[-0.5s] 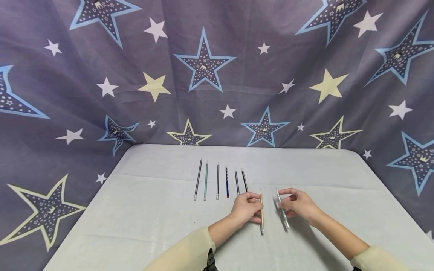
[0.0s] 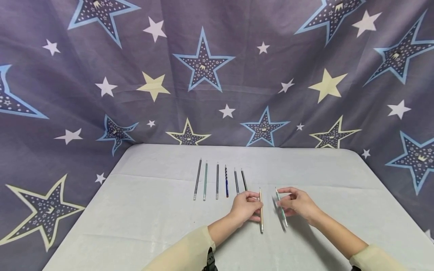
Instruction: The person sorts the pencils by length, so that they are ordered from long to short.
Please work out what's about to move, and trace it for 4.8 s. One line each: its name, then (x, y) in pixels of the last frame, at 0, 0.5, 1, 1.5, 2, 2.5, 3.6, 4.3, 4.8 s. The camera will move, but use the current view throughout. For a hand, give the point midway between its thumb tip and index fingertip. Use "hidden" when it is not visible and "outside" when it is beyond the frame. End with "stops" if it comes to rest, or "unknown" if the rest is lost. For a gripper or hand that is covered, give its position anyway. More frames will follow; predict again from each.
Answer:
yellow pencil: (261, 210) (261, 206) (260, 200) (259, 193) (257, 188) (254, 182) stops
left hand: (258, 200) (257, 196) (256, 191) (255, 183) (252, 177) (250, 173) stops

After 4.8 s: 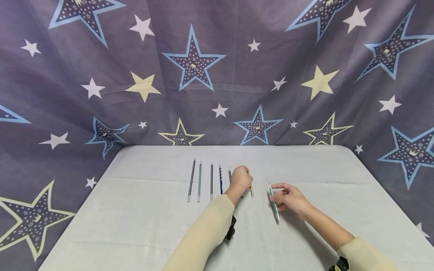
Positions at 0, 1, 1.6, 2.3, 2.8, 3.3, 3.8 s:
pale green pencil: (274, 202) (268, 185) (263, 184) (258, 182) stops
right hand: (266, 191) (261, 176) (256, 174) (252, 173) stops

